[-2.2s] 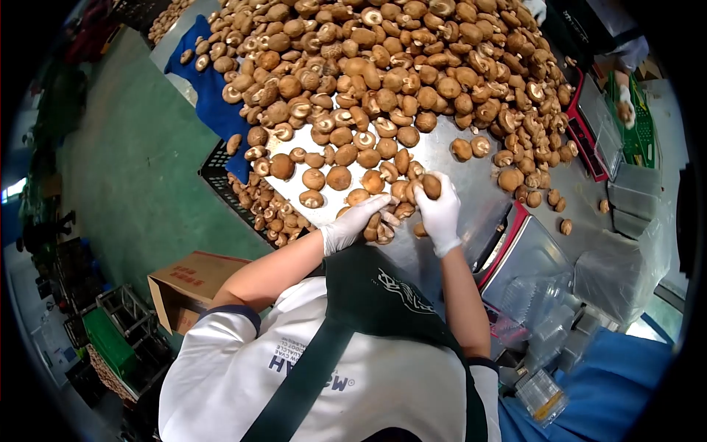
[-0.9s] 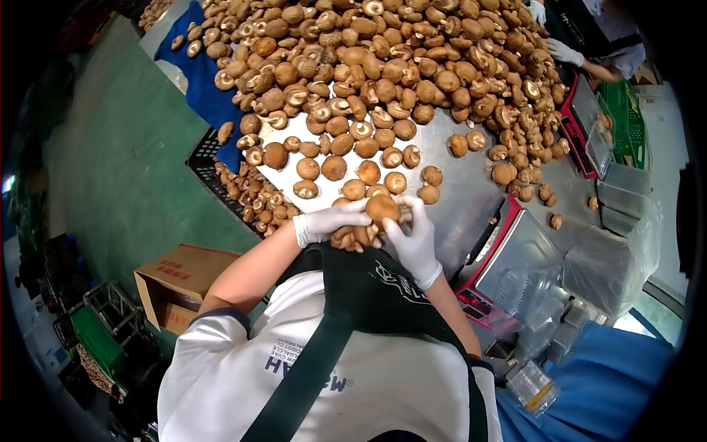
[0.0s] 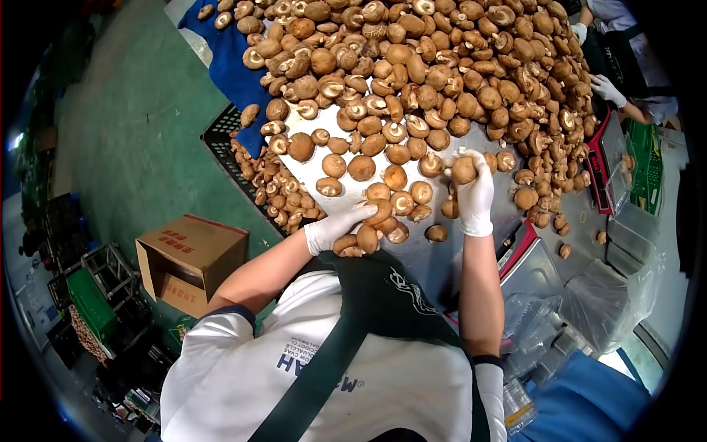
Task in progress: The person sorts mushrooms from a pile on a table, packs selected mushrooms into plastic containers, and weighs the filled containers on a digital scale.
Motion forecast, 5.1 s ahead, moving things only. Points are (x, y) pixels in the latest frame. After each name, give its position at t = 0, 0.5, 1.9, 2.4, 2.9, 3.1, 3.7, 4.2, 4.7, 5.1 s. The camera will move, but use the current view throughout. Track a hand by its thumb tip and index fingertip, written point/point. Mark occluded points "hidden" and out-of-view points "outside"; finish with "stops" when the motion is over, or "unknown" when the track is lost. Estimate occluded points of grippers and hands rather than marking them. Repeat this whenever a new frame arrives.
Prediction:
handful of brown mushrooms: (365, 232) (357, 224) (405, 213) (533, 334) (519, 315) stops
handful of brown mushrooms: hidden hidden hidden hidden hidden hidden (414, 159) (403, 181) (382, 178) (387, 186)
left hand: (375, 207)/(386, 214) (361, 194)/(377, 203) (419, 191)/(434, 203) (529, 348)/(551, 336) (453, 208)/(469, 190) (408, 182)/(423, 162) (409, 142)/(423, 149) (388, 156)/(427, 178) (367, 154)/(394, 170) (384, 170)/(395, 168)
right hand: (474, 157)/(458, 148) (404, 138)/(407, 119) (452, 232)/(474, 200) (518, 341)/(539, 340) (547, 338)/(553, 330) (522, 254)/(530, 240) (498, 215)/(483, 203) (470, 217)/(470, 203) (465, 216)/(459, 200) (479, 233)/(476, 209)

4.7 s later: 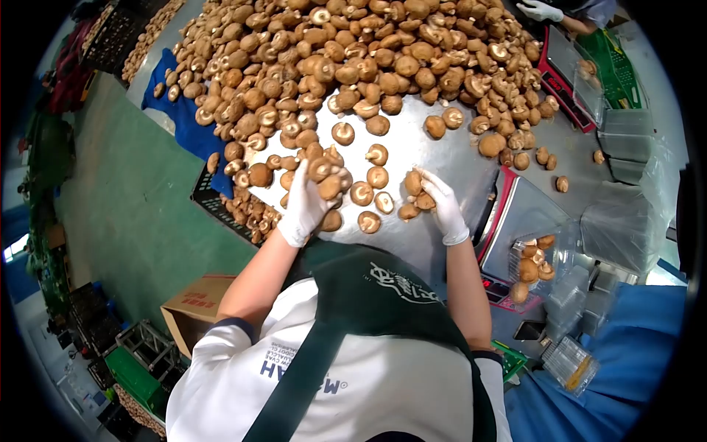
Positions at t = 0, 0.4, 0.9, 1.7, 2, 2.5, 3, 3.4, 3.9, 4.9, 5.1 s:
handful of brown mushrooms: (326, 175) (327, 178) (365, 201) (339, 218) (308, 227) (312, 223) (319, 227) (362, 211) (560, 275) hidden hidden
brown mushroom: (434, 127) (434, 127) (432, 122) (433, 208) (390, 230) hidden hidden hidden hidden hidden hidden
left hand: (304, 159)/(335, 164) (316, 164)/(332, 161) (356, 177)/(380, 180) (342, 204)/(350, 199) (303, 216)/(310, 206) (304, 206)/(322, 198) (320, 234)/(333, 209) (344, 212)/(361, 180) (550, 299)/(580, 252) (406, 241)/(417, 221) (383, 236)/(392, 220)
right hand: (424, 182)/(414, 170) (432, 188)/(424, 168) (426, 124)/(434, 110) (428, 210)/(439, 194) (393, 217)/(397, 202) (337, 197)/(337, 172) (358, 191)/(356, 171) (376, 221)/(384, 187) (558, 303)/(570, 294) (554, 336)/(558, 322) (553, 326)/(558, 315)

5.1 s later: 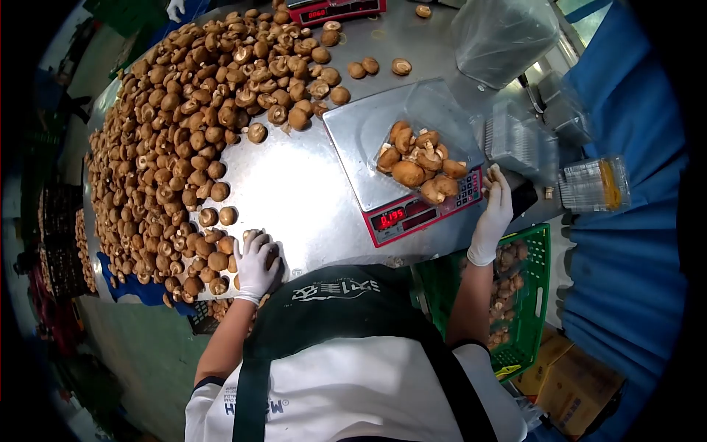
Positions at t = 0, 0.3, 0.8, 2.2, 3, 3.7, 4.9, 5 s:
clear plastic clamshell container: (424, 155) (424, 155) (424, 155) (410, 177) (507, 280) hidden hidden hidden
small brown mushroom: hidden hidden (319, 219) hidden (345, 211) stops
left hand: (278, 259)/(273, 243) (297, 233)/(292, 211) (317, 225)/(313, 211) (366, 205)/(363, 201) (453, 294)/(462, 285) (322, 267)/(325, 263) (216, 271)/(207, 261) (217, 269)/(205, 256)
right hand: (497, 183)/(494, 168) (441, 173)/(444, 152) (327, 225)/(325, 208) (452, 214)/(451, 201) (512, 302)/(504, 283) (530, 164)/(541, 150) (408, 194)/(404, 183) (354, 218)/(342, 205)

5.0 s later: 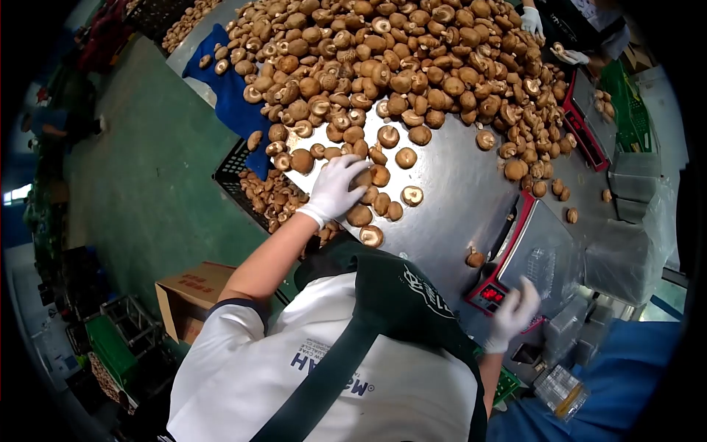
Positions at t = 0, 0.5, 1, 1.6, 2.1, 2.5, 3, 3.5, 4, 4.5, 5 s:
small bunch of brown mushrooms: hidden hidden hidden (419, 220) (425, 220) (409, 221) (558, 274) (549, 268) stops
small brown mushroom: (475, 259) (440, 236) (395, 209) hidden hidden hidden hidden hidden hidden hidden hidden
brown mushroom: (361, 177) (321, 164) (291, 215) hidden hidden hidden hidden hidden hidden hidden hidden
brown mushroom: (359, 215) (359, 215) (359, 215) (356, 198) (292, 209) (335, 203) hidden hidden hidden hidden hidden
left hand: (364, 187)/(368, 166) (301, 157)/(327, 165) (301, 218)/(295, 205) (339, 192)/(358, 193) (278, 193)/(300, 199) (318, 186)/(342, 194) (436, 261)/(456, 227) (375, 233)/(390, 215) (371, 227)/(384, 200) (356, 162)/(354, 143) (364, 170)/(362, 148)
right hand: (513, 290)/(520, 277) (480, 243)/(478, 226) (395, 217)/(395, 196) (426, 213)/(418, 192) (432, 210)/(424, 191) (412, 215)/(406, 193) (552, 266)/(559, 256) (493, 230)/(504, 210) (395, 232)/(395, 213) (388, 165)/(390, 145) (403, 178)/(403, 162)

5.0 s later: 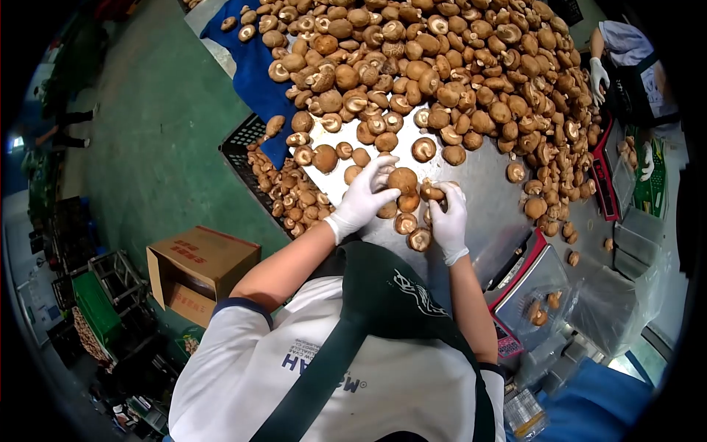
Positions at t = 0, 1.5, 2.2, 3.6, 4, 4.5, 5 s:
handful of brown mushrooms: hidden hidden hidden (318, 152) (339, 175) (380, 157) (380, 167)
left hand: (396, 190)/(397, 163) (370, 162)/(366, 145) (355, 129)/(370, 125) (320, 168)/(322, 149) (346, 186)/(349, 163) (394, 157)/(391, 127) (384, 171)/(385, 140)
right hand: (431, 201)/(434, 185) (418, 140)/(412, 132) (390, 127)/(392, 113) (376, 113)/(389, 84) (412, 139)/(411, 124) (422, 140)/(420, 129) (438, 110)/(446, 92)

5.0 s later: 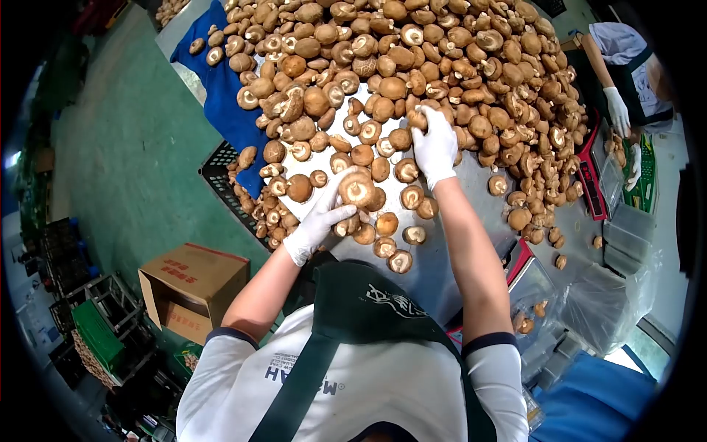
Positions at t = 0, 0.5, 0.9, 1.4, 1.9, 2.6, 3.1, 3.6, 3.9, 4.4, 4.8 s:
handful of brown mushrooms: (352, 201) (379, 213) (385, 209) (410, 201) (417, 188) (413, 199) (415, 221) (378, 223) (398, 220) (394, 258) (402, 232)
brown mushroom: hidden hidden hidden hidden hidden hidden hidden hidden (444, 150) (429, 157) (455, 220)
left hand: (356, 207)/(357, 171) (383, 211)/(386, 183) (386, 199)/(390, 178) (413, 179)/(424, 178) (414, 163)/(431, 164) (416, 193)/(424, 181) (424, 209)/(429, 205) (364, 180)/(389, 199) (398, 199)/(410, 199) (401, 254)/(413, 255) (402, 215)/(415, 209)
right hand: (413, 131)/(421, 110) (417, 221)/(414, 198) (451, 143)/(465, 130) (446, 202)/(451, 172) (449, 180)/(455, 165) (464, 151)/(470, 147) (426, 226)/(431, 197) (443, 159)/(456, 152) (406, 221)/(416, 188) (433, 169)/(440, 153) (463, 230)/(462, 213)

